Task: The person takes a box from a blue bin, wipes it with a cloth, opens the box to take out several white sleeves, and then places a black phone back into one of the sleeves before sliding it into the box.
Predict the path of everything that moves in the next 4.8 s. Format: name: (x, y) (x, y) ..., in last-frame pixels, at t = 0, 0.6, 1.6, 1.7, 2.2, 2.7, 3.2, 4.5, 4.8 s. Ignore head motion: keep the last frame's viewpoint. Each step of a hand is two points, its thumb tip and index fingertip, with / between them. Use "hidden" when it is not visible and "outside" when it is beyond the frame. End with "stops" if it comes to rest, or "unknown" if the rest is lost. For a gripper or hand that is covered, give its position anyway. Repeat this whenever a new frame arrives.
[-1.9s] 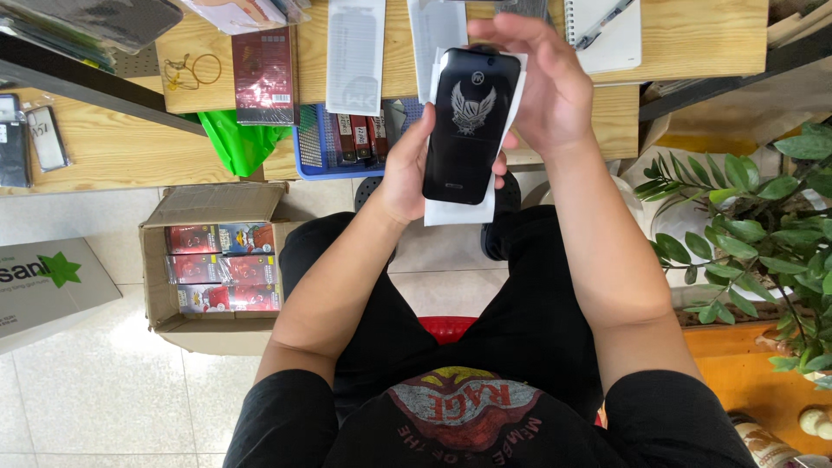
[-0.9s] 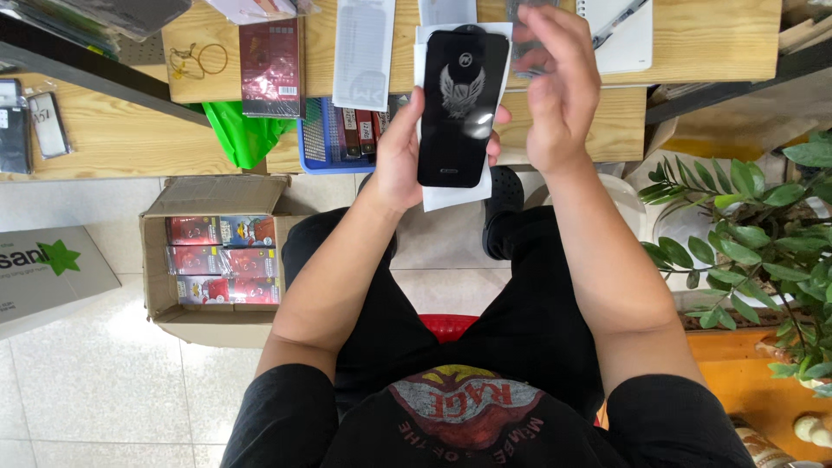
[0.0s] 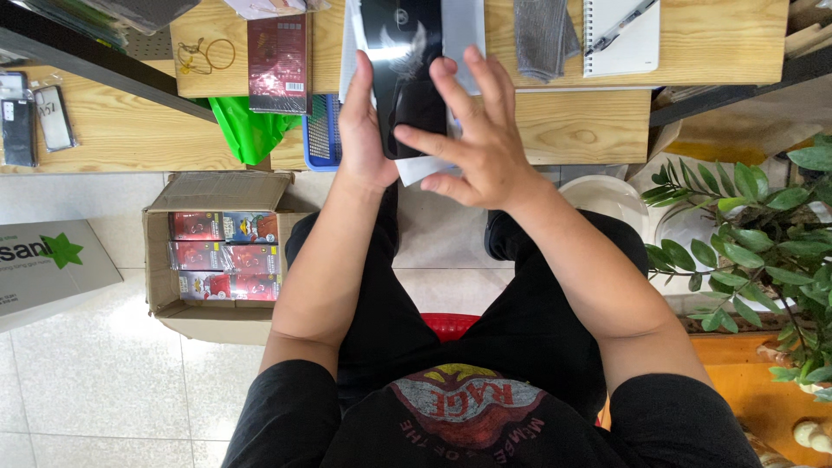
black phone-shaped screen protector with wing logo: (407, 75) (448, 96) (395, 80) (389, 79) (406, 88) (436, 95) (465, 117) (432, 92) (391, 80)
white paper sleeve: (412, 94) (446, 107) (401, 96) (393, 94) (409, 101) (439, 107) (464, 117) (433, 102) (397, 92)
left hand: (359, 58)/(431, 52) (409, 76)/(471, 81) (349, 61)/(416, 52) (340, 58)/(416, 55) (359, 65)/(438, 72) (387, 75)/(470, 80) (433, 93)/(478, 79) (389, 65)/(456, 66) (339, 51)/(413, 45)
right hand: (428, 189)/(395, 131) (483, 114)/(493, 35) (402, 207)/(374, 154) (397, 215)/(368, 167) (432, 176)/(407, 115) (446, 172)/(420, 99) (446, 166)/(430, 83) (455, 151)/(437, 77) (421, 192)/(393, 128)

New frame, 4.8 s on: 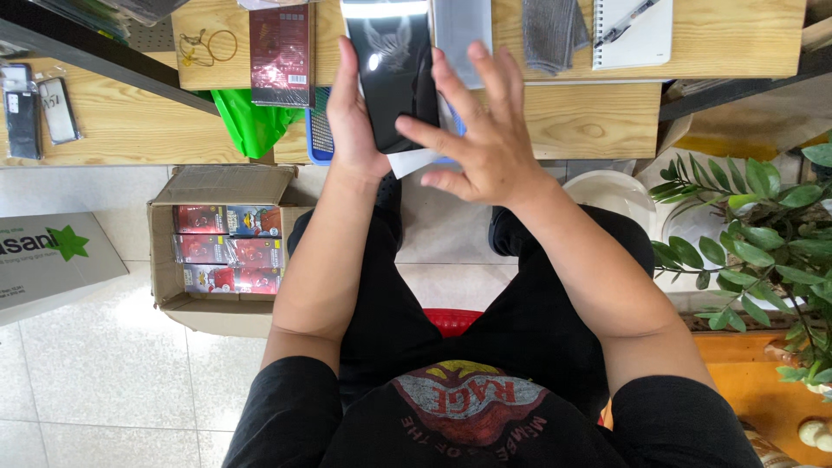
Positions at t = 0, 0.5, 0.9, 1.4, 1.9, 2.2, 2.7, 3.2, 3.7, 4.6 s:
black phone-shaped screen protector with wing logo: (395, 73) (445, 89) (451, 94) (394, 76) (398, 84) (409, 86) (459, 100) (449, 94) (476, 111) (465, 104)
white paper sleeve: (402, 86) (443, 99) (452, 104) (399, 92) (402, 99) (411, 99) (459, 108) (452, 103) (475, 116) (466, 108)
left hand: (342, 43)/(418, 37) (402, 63)/(472, 75) (420, 70)/(480, 69) (339, 51)/(427, 52) (340, 56)/(431, 52) (360, 60)/(442, 57) (414, 74)/(489, 87) (398, 59)/(470, 57) (441, 80)/(507, 69) (429, 79)/(480, 64)
right hand: (426, 188)/(397, 123) (484, 126)/(498, 36) (450, 158)/(440, 75) (411, 219)/(375, 160) (429, 199)/(407, 128) (417, 212)/(384, 152) (498, 123)/(505, 37) (446, 185)/(404, 110) (489, 135)/(474, 44) (507, 106)/(500, 23)

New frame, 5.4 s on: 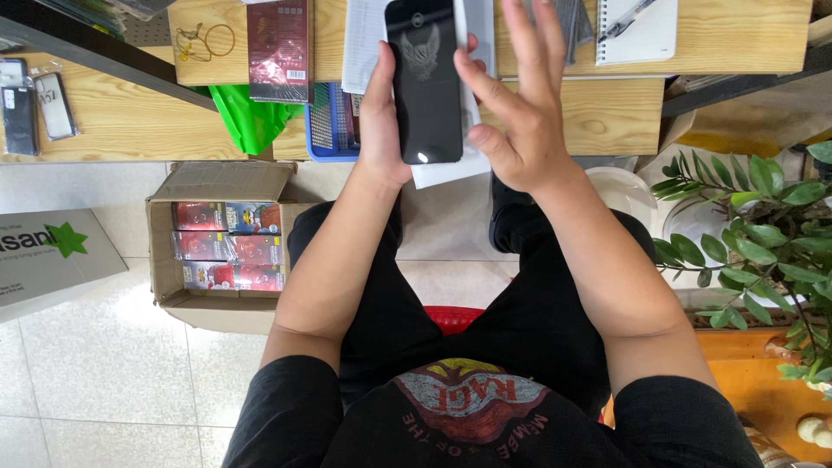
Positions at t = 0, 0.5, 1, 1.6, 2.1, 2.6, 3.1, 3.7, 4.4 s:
black phone-shaped screen protector with wing logo: (425, 81) (402, 67) (386, 69) (390, 61) (397, 57) (412, 60) (393, 55) (434, 82) (488, 116)
white paper sleeve: (439, 94) (414, 83) (399, 83) (400, 75) (393, 75) (394, 81) (390, 77) (435, 92) (474, 107)
left hand: (386, 45)/(457, 37) (359, 40)/(434, 15) (340, 46)/(400, 19) (336, 38)/(404, 22) (338, 34)/(390, 22) (363, 37)/(382, 27) (336, 33)/(398, 26) (437, 67)/(437, 42) (504, 150)/(465, 25)
right hand: (481, 136)/(454, 54) (475, 163)/(433, 96) (473, 176)/(432, 116) (477, 169)/(442, 104) (466, 174)/(432, 102) (460, 183)/(422, 119) (469, 168)/(434, 100) (496, 153)/(441, 95) (553, 95)/(482, 50)

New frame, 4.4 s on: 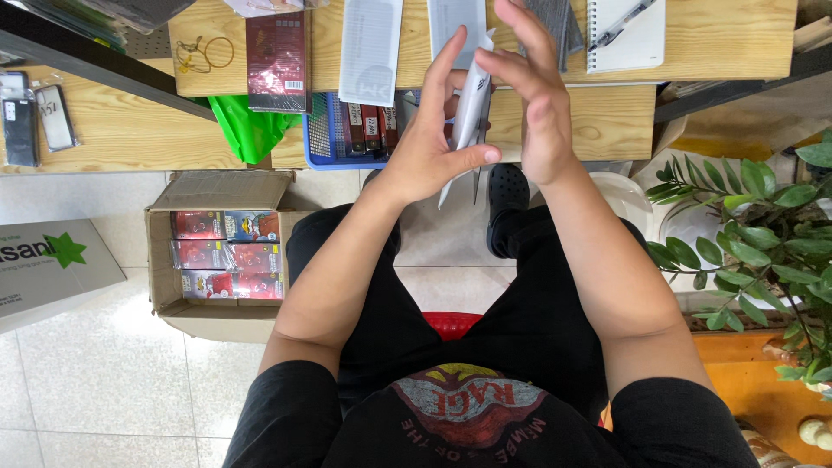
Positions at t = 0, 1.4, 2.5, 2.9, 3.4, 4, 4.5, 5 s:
black phone-shaped screen protector with wing logo: (481, 124) (535, 89) (538, 79) (539, 81) (534, 79) stops
white paper sleeve: (468, 114) (420, 89) (431, 91) (426, 102) (423, 106) (432, 108) (435, 109) (438, 110)
left hand: (497, 156)/(458, 35) (442, 86)/(396, 16) (456, 92)/(411, 18) (440, 100)/(437, 56) (412, 99)/(469, 84) (431, 107)/(475, 88) (442, 109)/(480, 81) (446, 112)/(461, 67)
right hand: (543, 102)/(475, 60) (605, 43)/(511, 33) (607, 35)/(509, 22) (607, 31)/(511, 25) (602, 35)/(489, 31) (600, 35)/(487, 32) (597, 29)/(485, 33) (593, 29)/(483, 35)

